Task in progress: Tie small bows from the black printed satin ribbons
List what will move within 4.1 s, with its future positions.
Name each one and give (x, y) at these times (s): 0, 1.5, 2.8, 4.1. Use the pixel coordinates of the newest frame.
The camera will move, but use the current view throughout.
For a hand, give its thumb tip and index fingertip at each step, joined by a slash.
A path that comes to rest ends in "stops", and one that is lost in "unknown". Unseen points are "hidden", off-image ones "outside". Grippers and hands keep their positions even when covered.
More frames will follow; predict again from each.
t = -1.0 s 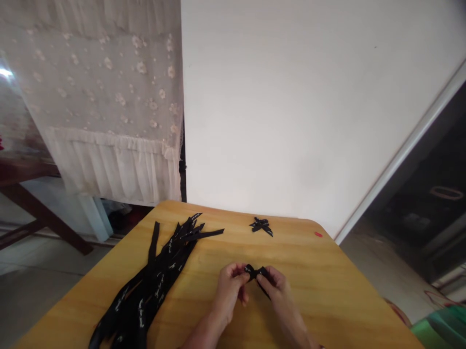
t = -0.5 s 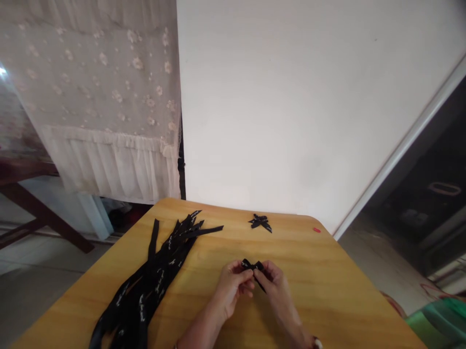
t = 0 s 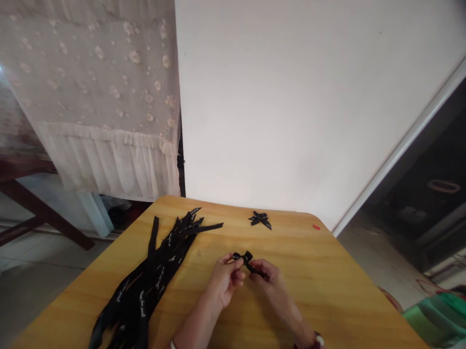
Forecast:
black printed satin ribbon bow: (245, 260) (252, 274) stops
left hand: (244, 259)/(236, 257) (252, 269)/(249, 266) (252, 261)/(251, 267) (248, 258)/(248, 267)
right hand: (251, 273)/(251, 266) (253, 268)/(258, 277) (255, 268)/(260, 278) (255, 269)/(254, 274)

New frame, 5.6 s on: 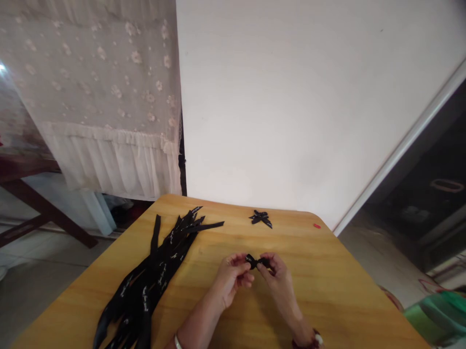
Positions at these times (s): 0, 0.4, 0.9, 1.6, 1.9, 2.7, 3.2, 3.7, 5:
left hand: (252, 264)/(247, 257) (252, 264)/(246, 263) (252, 265)/(248, 263) (247, 255)/(249, 262) (247, 254)/(248, 261) (255, 266)/(255, 260) (252, 262)/(257, 259) (252, 264)/(254, 266) (250, 259)/(246, 262)
right hand: (259, 263)/(261, 259) (255, 267)/(255, 261) (258, 263)/(257, 265) (258, 261)/(260, 274) (259, 261)/(261, 274) (263, 260)/(261, 265) (267, 262)/(255, 262) (261, 263)/(260, 265) (256, 264)/(259, 272)

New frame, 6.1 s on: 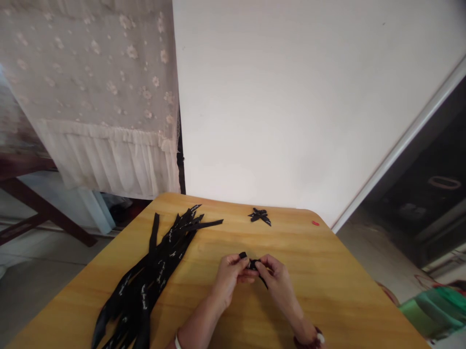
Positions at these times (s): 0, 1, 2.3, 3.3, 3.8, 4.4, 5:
black printed satin ribbon bow: (251, 264) (254, 265) (252, 263) (247, 257) (258, 274) (261, 288) (251, 263)
left hand: (251, 257)/(251, 261) (255, 268)/(249, 256) (255, 268)/(252, 265) (248, 258)/(243, 259) (257, 271)/(259, 268) (262, 279)/(266, 279) (252, 261)/(248, 263)

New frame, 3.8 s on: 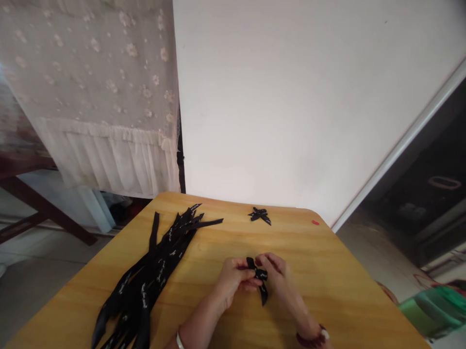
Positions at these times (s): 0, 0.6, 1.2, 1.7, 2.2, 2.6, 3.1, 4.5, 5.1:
black printed satin ribbon bow: (258, 273) (261, 287) (251, 262) (253, 260) (253, 254) (249, 255) (252, 261) stops
left hand: (257, 270)/(259, 267) (261, 278)/(266, 278) (252, 260)/(248, 262) (241, 248)/(243, 255) (255, 260)/(254, 252) (247, 258)/(246, 253) (251, 263)/(249, 258) (254, 262)/(250, 263) (249, 260)/(245, 258)
right hand: (261, 256)/(260, 266) (252, 266)/(252, 272) (254, 261)/(257, 270) (258, 258)/(259, 266) (261, 256)/(254, 256) (265, 256)/(260, 255) (254, 261)/(258, 269) (254, 260)/(253, 265) (255, 262)/(254, 258)

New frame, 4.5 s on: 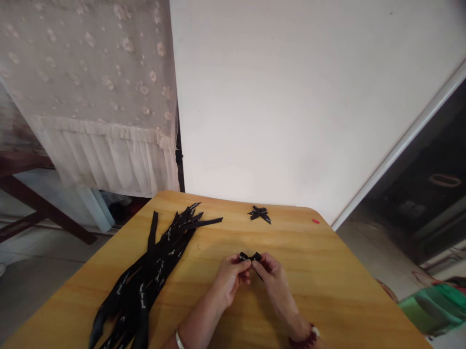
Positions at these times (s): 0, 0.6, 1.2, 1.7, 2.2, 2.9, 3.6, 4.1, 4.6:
left hand: (253, 262)/(250, 262) (249, 259)/(244, 257) (246, 254)/(249, 260) (244, 250)/(247, 256) (252, 262)/(248, 263) (251, 263)/(248, 263) (251, 260)/(248, 263) stops

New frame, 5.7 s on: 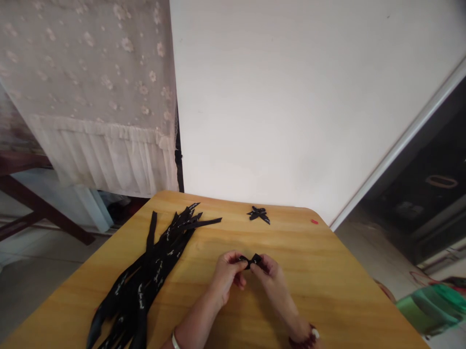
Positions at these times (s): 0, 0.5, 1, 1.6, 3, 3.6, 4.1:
right hand: (251, 263)/(253, 267) (251, 262)/(253, 269) (251, 263)/(254, 270) (252, 264)/(255, 270) (256, 265)/(251, 257) (256, 260)/(255, 262) (255, 260)/(255, 265)

